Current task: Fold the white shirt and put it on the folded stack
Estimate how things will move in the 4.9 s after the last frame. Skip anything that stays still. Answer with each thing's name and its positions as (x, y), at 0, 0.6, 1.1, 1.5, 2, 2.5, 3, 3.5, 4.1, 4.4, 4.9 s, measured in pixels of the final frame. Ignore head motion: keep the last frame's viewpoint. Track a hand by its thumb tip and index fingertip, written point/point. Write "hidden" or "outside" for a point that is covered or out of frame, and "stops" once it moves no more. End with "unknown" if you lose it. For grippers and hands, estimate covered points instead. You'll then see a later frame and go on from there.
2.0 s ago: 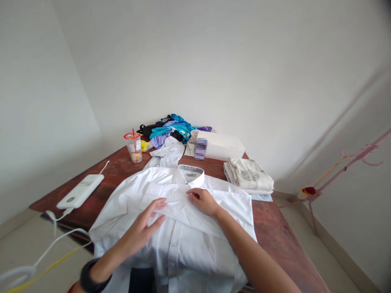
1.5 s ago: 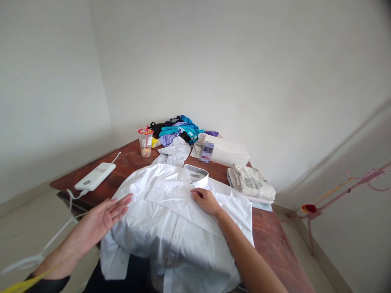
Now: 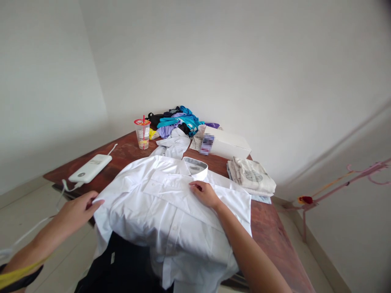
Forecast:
white long-sleeved button-up shirt: (177, 213) (178, 213) (180, 212) (180, 212) (181, 212) (181, 208) (184, 208) stops
right hand: (193, 188)/(189, 186) (193, 187)/(189, 186) (193, 187)/(189, 186) (193, 187)/(189, 186) (193, 187)/(189, 186) (194, 187)/(188, 186) (193, 187)/(189, 187) (210, 170)/(204, 174) (209, 172)/(207, 172) stops

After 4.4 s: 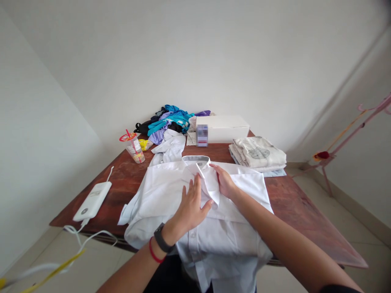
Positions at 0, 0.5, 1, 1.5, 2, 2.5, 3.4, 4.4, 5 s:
white long-sleeved button-up shirt: (194, 212) (195, 211) (195, 212) (195, 211) (195, 210) (195, 211) (195, 212) (185, 215) (188, 213)
left hand: (210, 201)/(199, 174) (220, 210)/(221, 182) (202, 188)/(206, 189) (196, 188)/(198, 183) (200, 184)/(193, 179) (198, 183)/(198, 183) (204, 185)/(202, 185) (200, 202)/(201, 212) (218, 220)/(219, 208)
right hand: (211, 165)/(207, 166) (209, 165)/(207, 164) (224, 155)/(218, 168) (203, 186)/(199, 178) (207, 173)/(210, 174) (203, 183)/(207, 182) (213, 163)/(208, 181) (214, 157)/(212, 158) (267, 153)/(260, 155)

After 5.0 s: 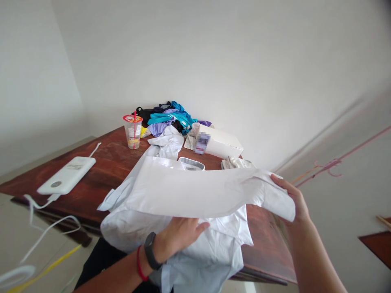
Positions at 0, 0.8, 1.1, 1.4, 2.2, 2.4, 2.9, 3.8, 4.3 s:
left hand: (208, 226)/(210, 214) (151, 201)/(158, 190) unknown
right hand: (267, 178)/(259, 178) (236, 203)/(237, 206) (237, 205)/(239, 208) (240, 206)/(243, 213) (240, 207)/(239, 205) (240, 208)/(238, 207) (231, 256)/(228, 257) (235, 252)/(228, 249) (233, 249)/(226, 248)

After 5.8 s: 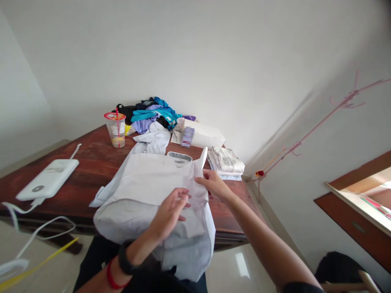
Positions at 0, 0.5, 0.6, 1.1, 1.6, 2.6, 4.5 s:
white long-sleeved button-up shirt: (162, 208) (162, 209) (162, 209) (161, 210) (161, 213) (156, 213) (153, 199)
left hand: (189, 197)/(192, 198) (181, 189)/(183, 187) (181, 189)/(183, 185) (196, 181)/(195, 179) (194, 179)/(196, 178) (189, 234)/(189, 217) (145, 226)/(154, 222)
right hand: (194, 180)/(197, 182) (179, 204)/(179, 203) (186, 214)/(186, 214) (202, 240)/(203, 236) (184, 257)/(186, 267) (193, 210)/(190, 214) (190, 158)/(191, 154)

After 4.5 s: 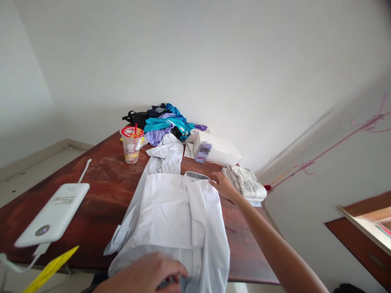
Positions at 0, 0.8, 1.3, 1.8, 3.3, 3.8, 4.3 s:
white long-sleeved button-up shirt: (177, 238) (186, 242) (186, 236) (175, 211) (180, 217) (178, 218) (177, 218)
right hand: (210, 180)/(211, 174) (219, 251)/(215, 238) (224, 233)/(220, 219) (209, 189)/(209, 181) outside/(230, 288) outside/(245, 281) outside

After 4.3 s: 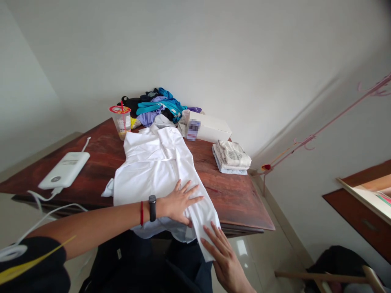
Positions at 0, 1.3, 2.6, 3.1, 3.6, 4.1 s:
white long-sleeved button-up shirt: (161, 179) (161, 181) (169, 179) (172, 182) (174, 183) (184, 185)
left hand: (192, 229)/(204, 198) (131, 192)/(125, 181) (170, 231)/(181, 203) (141, 169)/(147, 160) (133, 144)/(141, 144) (167, 130)/(169, 132)
right hand: (217, 254)/(201, 239) (186, 194)/(182, 198) (169, 195)/(173, 208) (174, 208)/(176, 208) (185, 204)/(178, 204) (207, 189)/(205, 192)

